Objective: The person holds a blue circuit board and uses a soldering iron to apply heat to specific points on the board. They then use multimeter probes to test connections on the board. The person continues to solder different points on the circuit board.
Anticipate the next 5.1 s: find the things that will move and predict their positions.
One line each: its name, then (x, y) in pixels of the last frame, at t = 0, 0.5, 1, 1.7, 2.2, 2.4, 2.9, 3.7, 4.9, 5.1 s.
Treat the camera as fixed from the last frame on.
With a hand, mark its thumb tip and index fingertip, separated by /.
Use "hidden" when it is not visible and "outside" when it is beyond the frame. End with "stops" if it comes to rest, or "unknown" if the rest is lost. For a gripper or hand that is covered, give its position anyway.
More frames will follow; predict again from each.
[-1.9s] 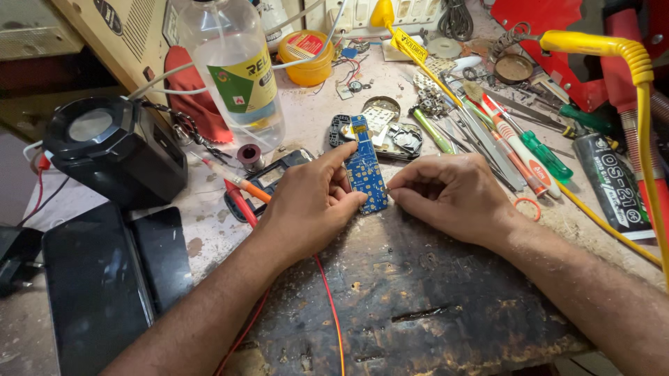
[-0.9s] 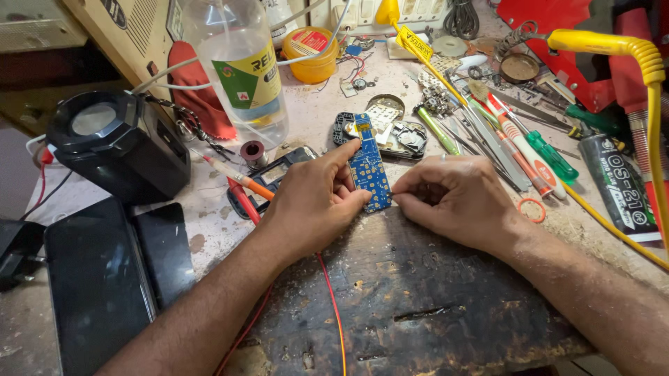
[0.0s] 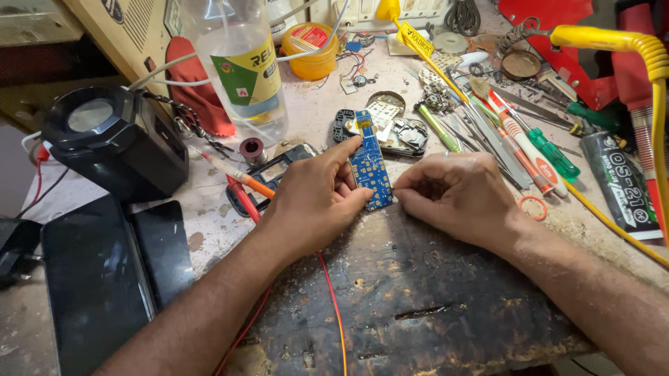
blue circuit board: (370, 164) (370, 164) (370, 165) (371, 163) (370, 164) (370, 164) (370, 164) (365, 160) (347, 147) (345, 146)
yellow soldering iron: (574, 35) (574, 35) (574, 35) (574, 35) (574, 35) (574, 35) (574, 35) (574, 35) (408, 96) (403, 101)
white keypad membrane sheet: (383, 117) (383, 117) (383, 117) (383, 117) (383, 117) (383, 117) (383, 117) (383, 117) (375, 121) (370, 125)
left hand: (366, 195)/(358, 135) (366, 195)/(359, 135) (366, 196)/(359, 134) (366, 194)/(358, 135) (366, 195)/(356, 135) (365, 195)/(356, 135) (367, 194)/(357, 135) (367, 190)/(349, 148) (352, 174)/(332, 142) (349, 171)/(329, 140)
right hand: (402, 196)/(400, 185) (402, 198)/(399, 186) (401, 198)/(398, 185) (404, 193)/(399, 181) (403, 196)/(399, 184) (404, 195)/(400, 185) (401, 196)/(397, 184) (522, 92)/(572, 73) (385, 134)/(393, 98) (379, 150)/(385, 104)

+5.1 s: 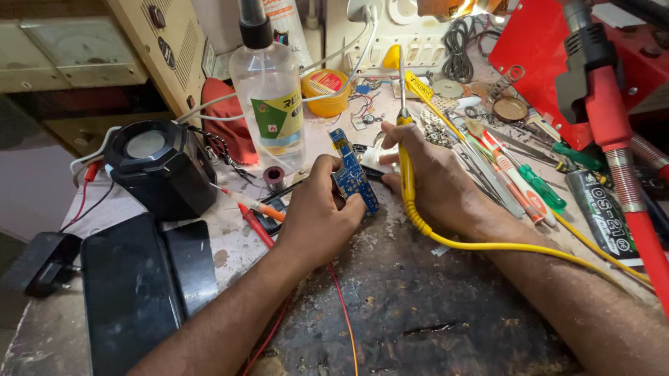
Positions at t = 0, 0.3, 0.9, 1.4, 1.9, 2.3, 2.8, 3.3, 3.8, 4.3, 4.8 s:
blue circuit board: (353, 174) (355, 175) (362, 183) (363, 185) (364, 193) (363, 199) stops
yellow soldering iron: (406, 138) (487, 116) (499, 104) (556, 105) (560, 217) (559, 236) (541, 209) (549, 186) (540, 191) (529, 188) (521, 188)
left hand: (357, 197)/(339, 169) (360, 197)/(343, 169) (365, 208)/(350, 176) (363, 206)/(350, 174) (369, 214)/(353, 179) (367, 220)/(349, 185) (366, 214)/(346, 190) stops
right hand: (383, 179)/(390, 140) (452, 115)/(459, 72) (463, 97)/(473, 111) (540, 100)/(538, 101) (586, 216)/(569, 214) (574, 226)/(547, 228) (543, 192)/(531, 197) (566, 165)/(542, 173) (544, 181)/(529, 191) (532, 176)/(524, 181) (526, 178)/(517, 182)

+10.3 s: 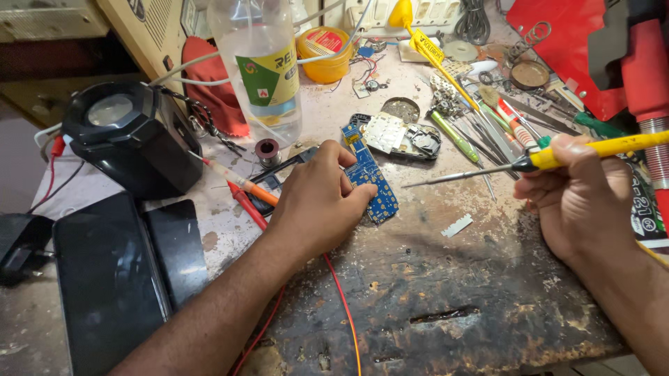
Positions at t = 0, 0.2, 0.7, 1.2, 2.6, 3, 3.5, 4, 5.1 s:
yellow soldering iron: (552, 157) (589, 143) outside (614, 14) (575, 33) stops
half razor blade: (457, 226) (457, 226) (457, 226) (457, 226) hidden (399, 188) (394, 192) hidden hidden
left hand: (371, 191)/(348, 167) (372, 190)/(346, 165) (376, 189)/(349, 160) (374, 189)/(336, 130) (375, 191)/(378, 149) stops
right hand: (559, 139)/(550, 156) (609, 139)/(597, 150) outside (574, 31)/(598, 22) (442, 221)/(437, 209) (411, 194)/(404, 186) (407, 197)/(400, 187) stops

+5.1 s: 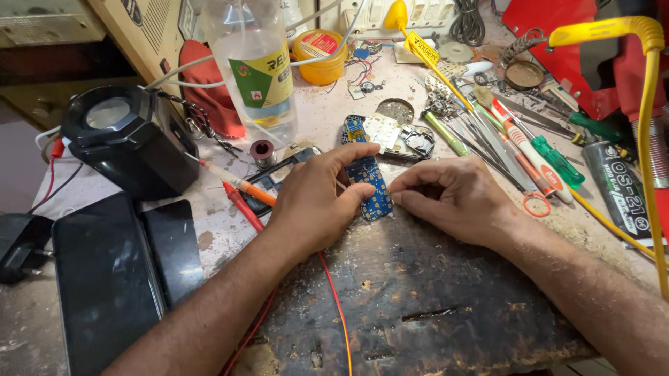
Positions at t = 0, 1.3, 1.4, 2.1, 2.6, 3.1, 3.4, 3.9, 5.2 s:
half razor blade: hidden hidden hidden hidden (427, 176) (401, 182) (390, 186) hidden hidden
left hand: (372, 192)/(374, 150) (370, 192)/(373, 150) (371, 191)/(374, 148) (371, 191)/(373, 149) (369, 184)/(373, 164) stops
right hand: (400, 199)/(395, 190) (401, 198)/(395, 191) (399, 198)/(393, 191) (430, 171)/(420, 153) (443, 176)/(418, 161) (410, 194)/(402, 177) (398, 189)/(392, 180) (395, 198)/(391, 188) (395, 195)/(389, 187)

